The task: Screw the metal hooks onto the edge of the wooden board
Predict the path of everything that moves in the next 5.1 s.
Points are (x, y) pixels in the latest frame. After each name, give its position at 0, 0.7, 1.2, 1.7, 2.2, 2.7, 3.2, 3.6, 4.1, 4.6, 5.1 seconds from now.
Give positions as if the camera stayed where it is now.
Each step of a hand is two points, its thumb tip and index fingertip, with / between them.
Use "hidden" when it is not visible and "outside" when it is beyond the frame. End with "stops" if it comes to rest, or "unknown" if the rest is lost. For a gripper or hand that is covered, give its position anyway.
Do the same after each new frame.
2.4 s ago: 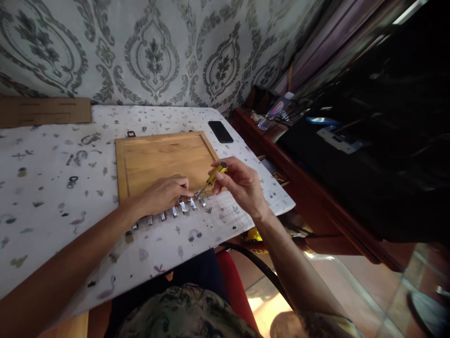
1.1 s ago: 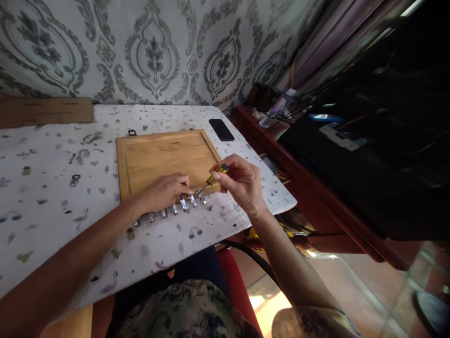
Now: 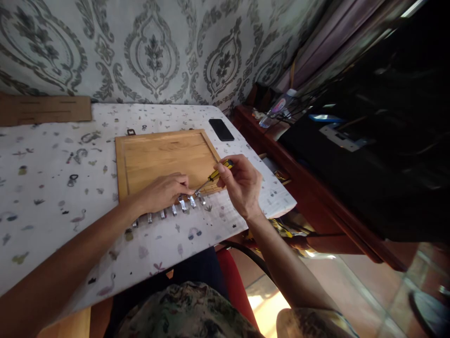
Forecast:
right hand: (212, 163)/(218, 165) (201, 170)/(214, 170) (209, 173)/(209, 166) (207, 173)/(208, 167) (201, 170)/(208, 169) (214, 167)/(220, 168) (205, 170)/(217, 171) (210, 174)/(211, 169) (213, 171)/(213, 163) (211, 174)/(214, 168) (210, 173)/(214, 168)

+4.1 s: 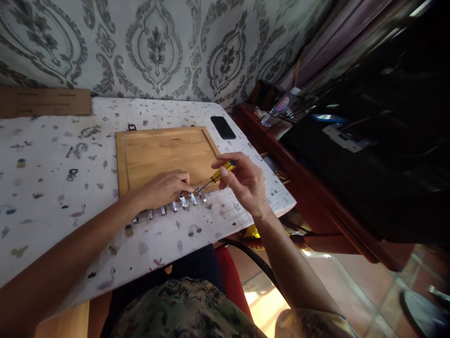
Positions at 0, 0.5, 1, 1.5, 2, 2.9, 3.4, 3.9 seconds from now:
right hand: (216, 168)/(216, 160) (214, 171)/(216, 165) (212, 171)/(216, 166) (211, 171)/(214, 167) (208, 171)/(216, 168) (210, 169)/(223, 165) (216, 176)/(212, 167) (218, 177)/(211, 169)

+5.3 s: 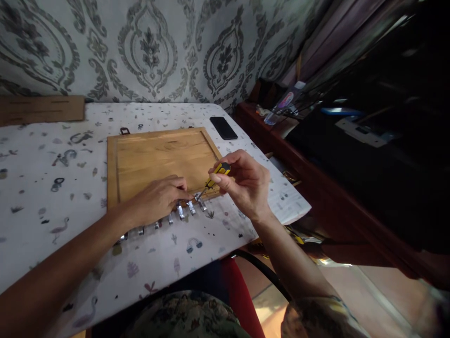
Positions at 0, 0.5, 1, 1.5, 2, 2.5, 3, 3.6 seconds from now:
yellow and black screwdriver: (213, 181) (217, 175) (215, 176) (209, 175) (209, 174) (206, 175) (207, 173) (215, 170)
right hand: (204, 175)/(215, 171) (224, 160)/(226, 160) (214, 162)/(222, 164) (218, 164)/(206, 158) (209, 159)/(216, 161) (207, 158)/(201, 167) (200, 124)/(192, 171) (219, 141)/(202, 155)

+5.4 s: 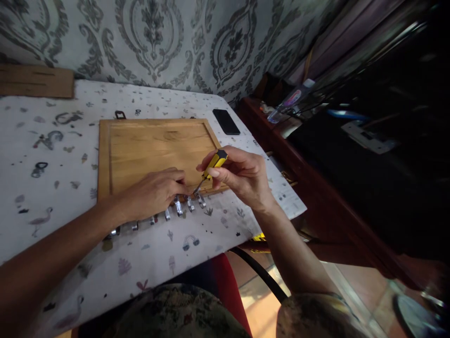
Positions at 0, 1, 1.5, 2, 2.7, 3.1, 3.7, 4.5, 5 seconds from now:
yellow and black screwdriver: (210, 170) (213, 171) (218, 174) (214, 172) (215, 171) (217, 173) (222, 174) (221, 177) (230, 173)
right hand: (202, 170)/(208, 173) (201, 166)/(211, 165) (218, 169)/(209, 163) (210, 164)/(211, 166) (207, 166)/(216, 167) (221, 168)/(219, 155) (227, 164)/(227, 164) (212, 173)/(223, 173) (235, 158)/(233, 167)

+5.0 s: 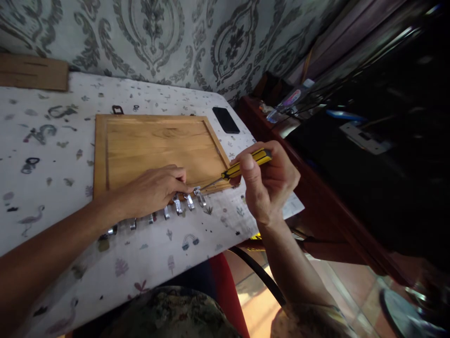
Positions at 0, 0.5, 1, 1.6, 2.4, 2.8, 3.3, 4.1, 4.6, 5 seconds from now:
yellow and black screwdriver: (233, 171) (223, 172) (221, 174) (213, 176) (220, 176) (218, 173) (217, 170) stops
right hand: (239, 155)/(236, 165) (224, 159)/(228, 166) (208, 160)/(223, 168) (246, 111)/(223, 160) (214, 178)/(213, 171) (208, 161)/(226, 171) (214, 175)/(209, 167) (205, 167)/(225, 169) (205, 173)/(210, 172) (201, 168)/(211, 170)

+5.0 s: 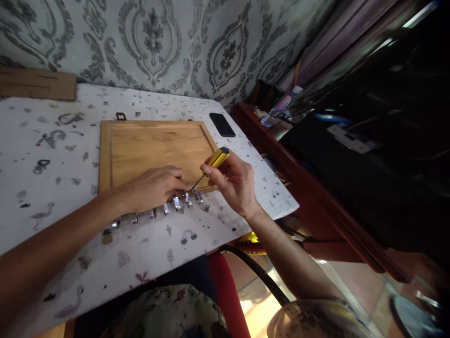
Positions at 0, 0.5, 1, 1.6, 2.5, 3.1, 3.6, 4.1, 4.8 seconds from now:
yellow and black screwdriver: (211, 167) (211, 165) (211, 165) (232, 175) (215, 169) (210, 163) (214, 156) (216, 161) (220, 159)
left hand: (179, 188)/(191, 197) (181, 187)/(192, 193) (177, 190)/(190, 197) (179, 188)/(186, 200) (178, 190)/(186, 201) (177, 188)/(186, 199) (175, 190)/(182, 202) (182, 191)/(185, 202) (183, 189)/(186, 199)
right hand: (197, 165)/(206, 169) (201, 163)/(206, 167) (198, 164)/(205, 168) (226, 161)/(225, 178) (204, 165)/(212, 173) (209, 140)/(207, 149) (238, 101)/(211, 154) (248, 127)/(204, 155) (255, 124)/(217, 161)

